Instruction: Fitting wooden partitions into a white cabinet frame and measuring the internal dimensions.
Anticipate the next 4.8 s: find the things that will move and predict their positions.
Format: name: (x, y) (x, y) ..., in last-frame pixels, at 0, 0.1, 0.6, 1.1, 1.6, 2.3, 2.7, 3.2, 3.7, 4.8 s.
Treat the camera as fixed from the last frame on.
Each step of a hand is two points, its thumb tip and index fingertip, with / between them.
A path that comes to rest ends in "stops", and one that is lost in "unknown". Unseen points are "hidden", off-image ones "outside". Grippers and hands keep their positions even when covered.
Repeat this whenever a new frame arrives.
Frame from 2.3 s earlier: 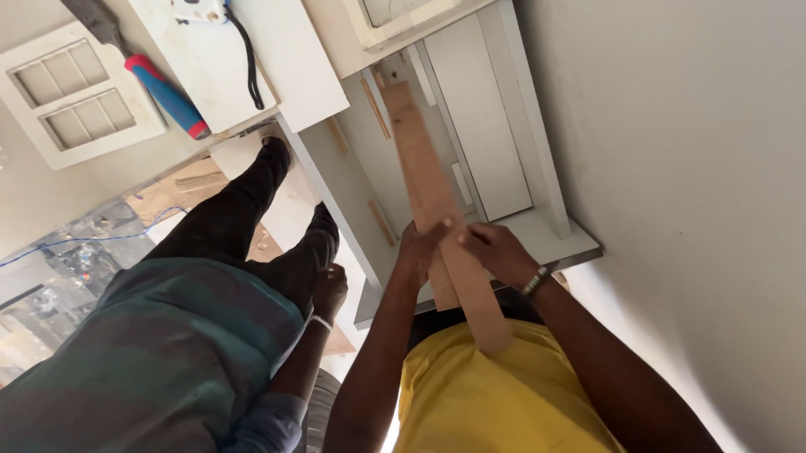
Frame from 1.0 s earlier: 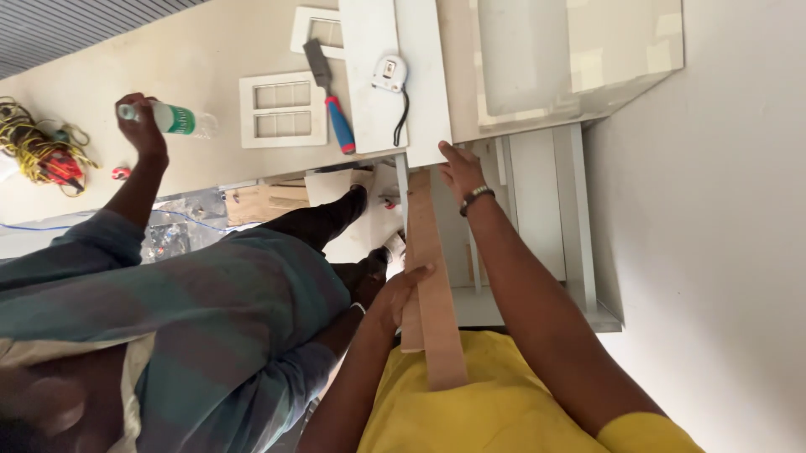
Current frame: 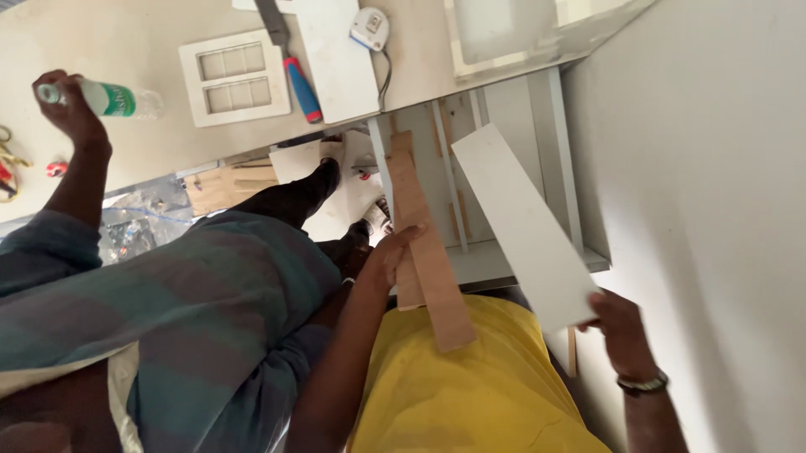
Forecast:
brown plywood strip: (428, 252) (427, 250) (412, 252) (423, 237) (433, 224) (494, 182) (508, 119) (504, 114) (511, 106) (507, 103)
brown plywood strip: (403, 233) (401, 228) (392, 230) (396, 222) (402, 218) (444, 193) (456, 161) (458, 151) (458, 151) (462, 142)
white laminated board: (526, 226) (514, 210) (472, 152) (467, 155) (466, 145) (472, 138) stops
left hand: (420, 226)/(429, 229) (417, 225)/(426, 227) (409, 226)/(420, 226) (414, 227)/(421, 229) (421, 228)/(423, 230) (450, 197)/(460, 207) (465, 188)/(455, 181) (463, 187)/(452, 177) (468, 179)/(455, 173) (468, 177)/(457, 165)
right hand: (598, 292)/(581, 304) (566, 269)/(552, 281) (509, 204)/(498, 205) (492, 205)/(490, 211) (494, 197)/(493, 210) (494, 212)/(498, 192) (509, 171)/(518, 149) (502, 177)/(509, 158) (504, 170)/(510, 147) (503, 168)/(510, 148)

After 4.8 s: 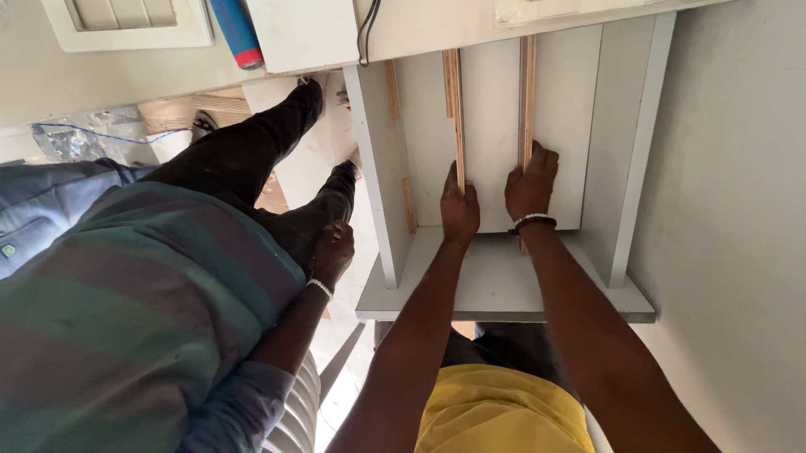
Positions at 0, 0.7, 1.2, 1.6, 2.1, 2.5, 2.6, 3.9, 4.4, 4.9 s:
brown plywood strip: (458, 141) (423, 174) (423, 174) (423, 174) (423, 174) (423, 174) (423, 174) (423, 174) (419, 163) (425, 151)
white laminated board: (305, 30) (305, 30) outside outside (420, 352) (390, 262) (372, 235) (405, 140) (426, 132) (419, 128)
left hand: (466, 180)/(454, 159) (417, 131)/(398, 118) outside outside outside/(347, 403) (412, 352)/(372, 316) (414, 325)/(368, 296) (434, 238)/(422, 231) (435, 230)/(432, 223) (431, 229)/(428, 216)
right hand: (519, 169)/(533, 140) (529, 182)/(552, 155) (550, 257)/(559, 233) (561, 280)/(568, 256) (442, 322)/(441, 283) (397, 281)/(407, 253) (391, 264)/(398, 245) (436, 212)/(458, 191) (440, 213)/(461, 196) (443, 207)/(459, 188)

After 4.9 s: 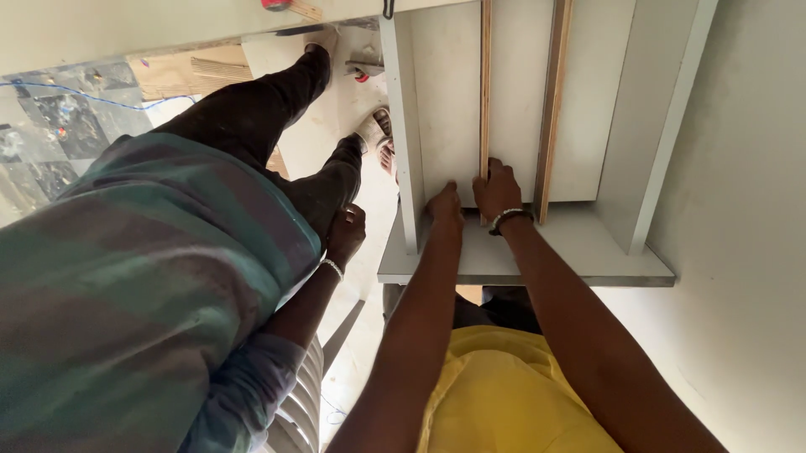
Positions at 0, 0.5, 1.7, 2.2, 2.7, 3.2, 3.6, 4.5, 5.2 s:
brown plywood strip: (485, 107) (496, 104) (496, 103) (479, 107) (478, 108) (475, 108) (477, 104) (479, 103) (486, 83)
left hand: (451, 207)/(449, 194) (504, 147)/(477, 115) (448, 173)/(445, 197) (449, 175)/(442, 207) (453, 176)/(439, 191) (449, 182)/(448, 194) (446, 184)/(451, 193) (444, 192)/(438, 194) (439, 200)/(432, 194)
right hand: (475, 178)/(490, 161) (475, 170)/(493, 164) (487, 177)/(499, 162) (479, 177)/(494, 144) (477, 176)/(494, 143) (474, 166)/(494, 141) (481, 151)/(493, 135) (474, 149)/(488, 145) (481, 158)/(486, 150)

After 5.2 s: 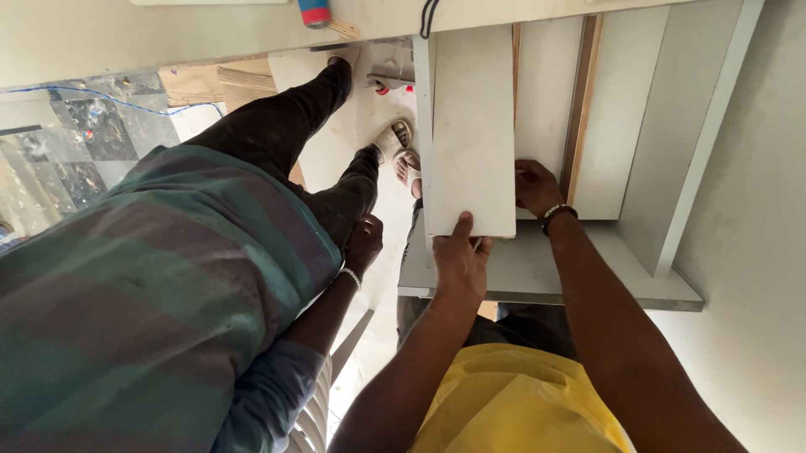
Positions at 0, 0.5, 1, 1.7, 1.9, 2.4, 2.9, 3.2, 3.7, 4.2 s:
brown plywood strip: (581, 113) (581, 113) (581, 113) (581, 113) (581, 113) (581, 113) (577, 126) (575, 125) (550, 135) (550, 135)
brown plywood strip: (516, 101) (517, 120) (517, 119) (509, 126) (507, 129) (505, 132) (506, 135) (509, 135) (537, 218) (537, 218)
left hand: (467, 215)/(459, 209) (470, 210)/(463, 214) (473, 203)/(469, 208) (517, 224)/(505, 224) (512, 223)/(503, 223) (504, 219)/(498, 222) (504, 220)/(499, 221) (503, 223)/(498, 226) (482, 218)/(454, 228) (485, 287)/(467, 264)
right hand: (508, 174)/(512, 166) (505, 166)/(513, 165) (501, 166)/(510, 166) (502, 170)/(509, 170) (499, 172)/(509, 170) (560, 182)/(589, 171) (555, 193)/(580, 184) (554, 194)/(577, 183) (563, 210)/(582, 209) (574, 265)/(583, 257)

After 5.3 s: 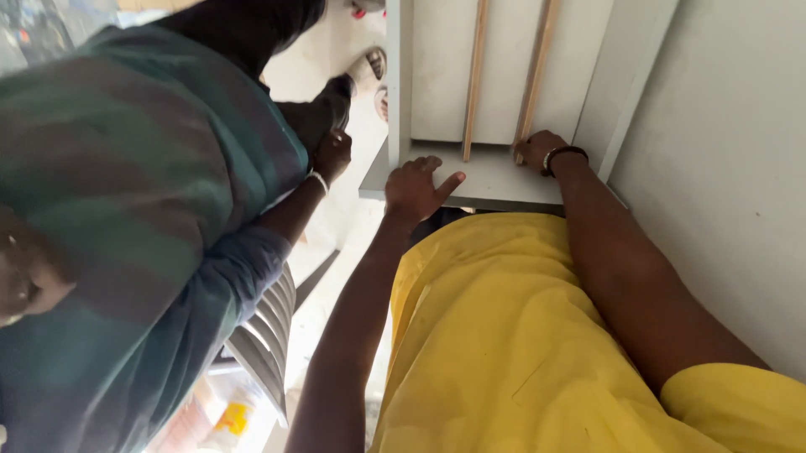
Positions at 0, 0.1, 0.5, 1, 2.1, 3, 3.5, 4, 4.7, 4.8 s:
brown plywood strip: (536, 63) (539, 67) (535, 75) (535, 72) (516, 110) (516, 127) (515, 128) (513, 125) (514, 117) (515, 115)
brown plywood strip: (476, 65) (476, 65) (476, 65) (476, 65) (464, 100) (464, 114) (464, 115) (462, 114) stops
left hand: (462, 178)/(438, 165) (465, 178)/(438, 164) (465, 180)/(437, 170) (465, 180)/(437, 169) (477, 157)/(448, 165) (461, 159)/(452, 166) stops
right hand: (512, 145)/(528, 166) (517, 145)/(522, 168) (519, 145)/(526, 161) (518, 148)/(529, 165) (499, 155)/(522, 149) (505, 160)/(517, 155) (504, 161)/(517, 159) (502, 161)/(513, 158) stops

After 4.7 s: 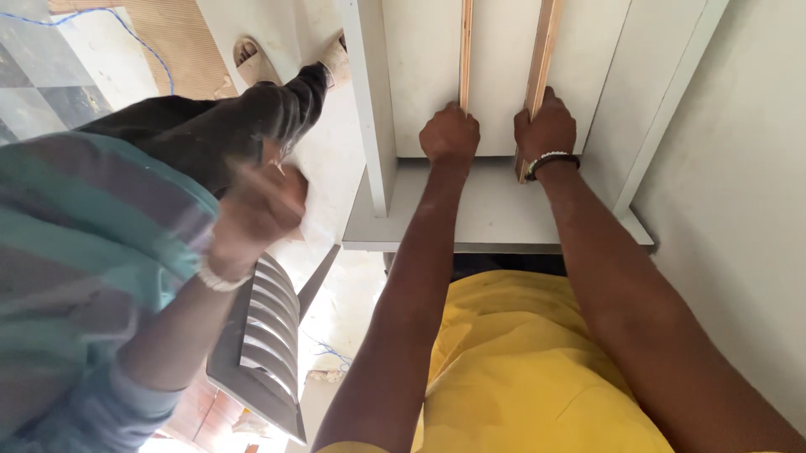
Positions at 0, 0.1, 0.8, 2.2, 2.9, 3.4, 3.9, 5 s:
brown plywood strip: (466, 63) (465, 62) (464, 61) (460, 42) (457, 50) (458, 55) (453, 54) (483, 29)
left hand: (469, 115)/(458, 121) (469, 115)/(459, 121) (468, 115)/(457, 117) (480, 146)/(453, 144) (461, 149)/(454, 146) (463, 153)/(456, 153) (481, 152)/(448, 160) (362, 235)/(359, 201)
right hand: (524, 111)/(542, 102) (523, 111)/(541, 103) (523, 107)/(540, 101) (524, 92)/(553, 82) (446, 60)/(466, 39) (450, 61)/(466, 36) (464, 75)/(487, 44) (449, 213)/(477, 189)

